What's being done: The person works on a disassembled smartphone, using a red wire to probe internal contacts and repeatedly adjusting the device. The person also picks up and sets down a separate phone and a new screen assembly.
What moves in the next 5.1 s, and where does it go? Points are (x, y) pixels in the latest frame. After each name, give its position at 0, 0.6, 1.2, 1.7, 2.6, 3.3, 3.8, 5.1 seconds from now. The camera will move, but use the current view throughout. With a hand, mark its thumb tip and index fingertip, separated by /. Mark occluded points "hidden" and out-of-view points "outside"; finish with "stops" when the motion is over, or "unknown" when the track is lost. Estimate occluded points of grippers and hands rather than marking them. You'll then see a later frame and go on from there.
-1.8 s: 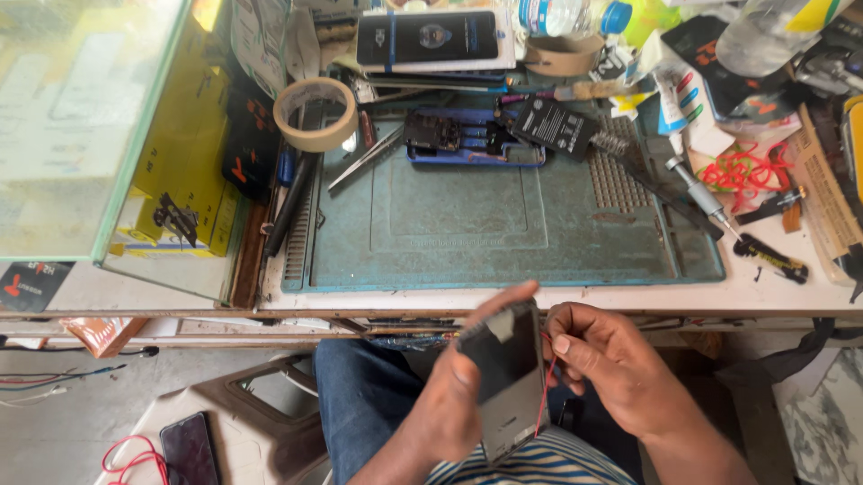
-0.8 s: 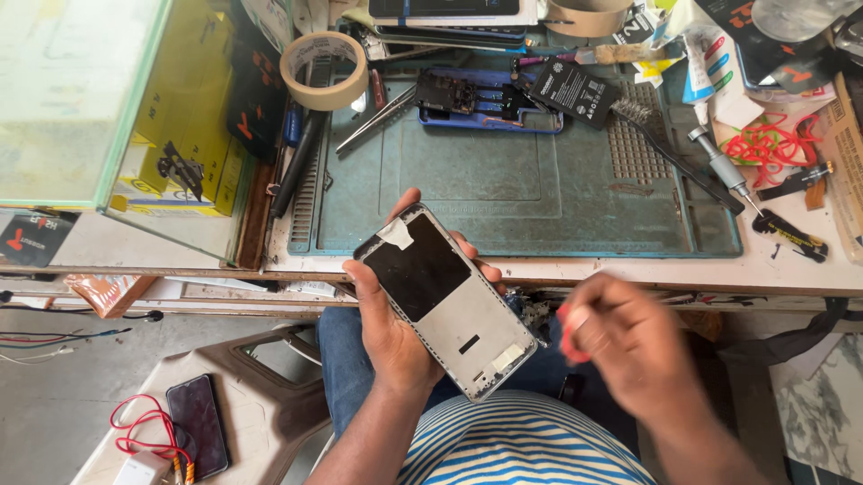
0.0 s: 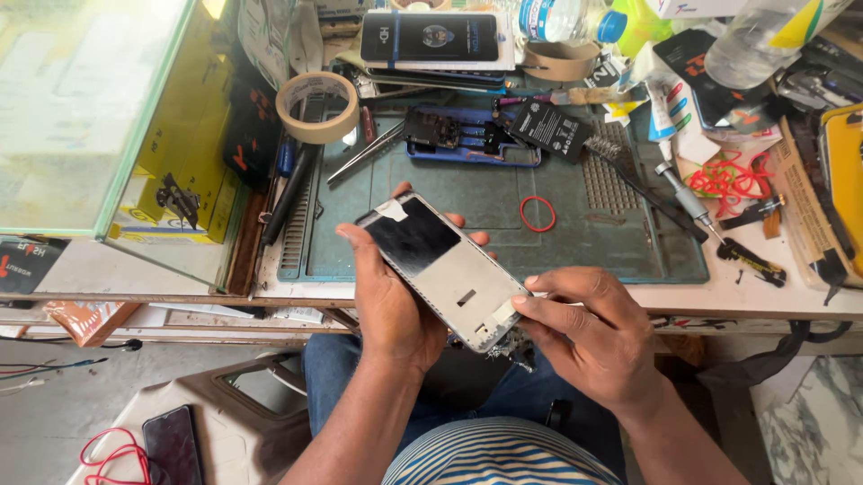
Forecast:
phone mid-frame chassis: (442, 271) (469, 218) (502, 200) (505, 227) (459, 236) (447, 231) (452, 232) (462, 232)
small piece of masking tape: (391, 210) hidden hidden hidden (396, 201) (397, 227) (395, 234) (564, 223)
left hand: (338, 227)/(410, 185) (375, 198)/(445, 184) (418, 188)/(423, 180) (430, 203)/(417, 179) (379, 215)/(379, 179) (407, 256)/(400, 211) stops
right hand: (519, 318)/(520, 297) (537, 266)/(551, 254) (558, 266)/(560, 257) (565, 284)/(573, 270) (545, 265)/(534, 248) (404, 243)/(417, 217) (406, 244)/(419, 234) (573, 218)/(559, 233)

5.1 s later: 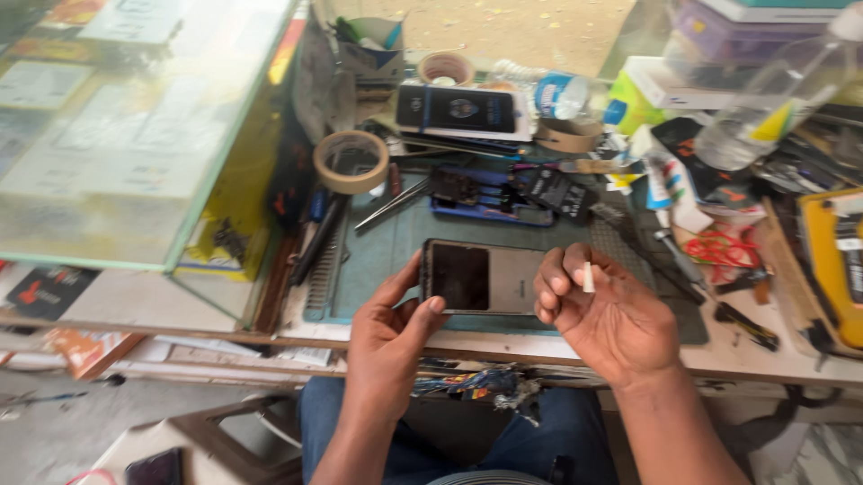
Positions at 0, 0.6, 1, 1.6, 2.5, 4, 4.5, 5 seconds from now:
phone mid-frame chassis: (488, 279) (469, 266) (479, 264) (456, 252) (478, 264) (480, 267) (456, 263) (442, 258)
new screen assembly with flex cable: (456, 109) (456, 109) (456, 109) (456, 109) (457, 112) (560, 205) (533, 290) (523, 293)
small piece of masking tape: (588, 278) (654, 276) hidden hidden hidden hidden hidden hidden
left hand: (440, 302)/(426, 254) (415, 293)/(399, 247) (425, 285)/(409, 241) (400, 277)/(378, 227) (424, 271)/(405, 219) (423, 273)/(406, 213) (433, 265)/(446, 264) (439, 266)/(447, 274)
right hand: (597, 273)/(584, 285) (672, 281)/(666, 277) (657, 356)/(672, 353) (596, 312)/(596, 296) (519, 157)/(523, 137) (624, 209)/(540, 209) (582, 269)/(531, 294) (579, 251)/(516, 297)

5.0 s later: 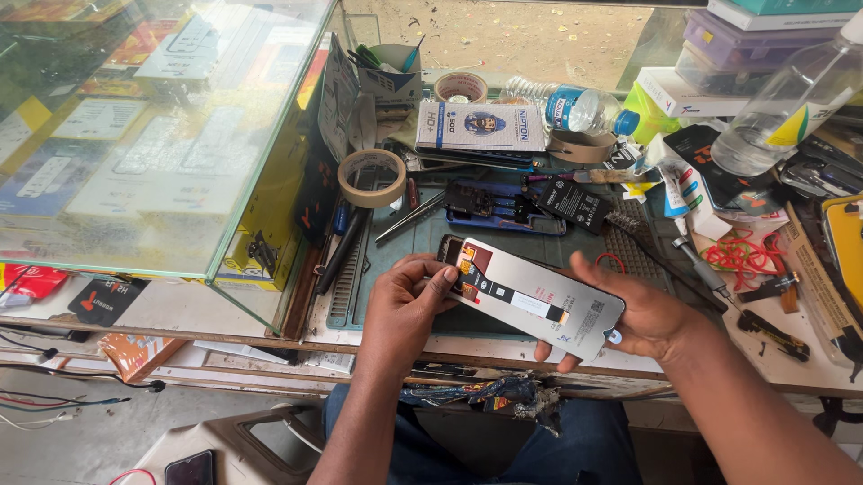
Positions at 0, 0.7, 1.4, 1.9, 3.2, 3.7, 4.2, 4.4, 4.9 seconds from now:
phone mid-frame chassis: (454, 263) (444, 254) (455, 256) (452, 254) (454, 258) (493, 288) (500, 278) stops
new screen assembly with flex cable: (537, 298) (533, 285) (537, 282) (533, 294) (537, 307) (591, 292) (690, 286) (692, 288) (701, 291)
left hand: (451, 270)/(460, 278) (444, 263)/(453, 272) (464, 276)/(458, 280) (462, 275)/(457, 281) (463, 283)/(455, 284) (454, 279)/(452, 274) (454, 285)/(457, 275) (460, 289)/(460, 274) (477, 301)/(431, 222)
right hand: (587, 255)/(527, 300) (532, 355)/(532, 237) (509, 327)/(542, 230) (506, 340)/(540, 247) (512, 360)/(538, 267) (559, 335)/(595, 229) (666, 342)/(683, 231) (671, 356)/(684, 239) (679, 354)/(692, 240)

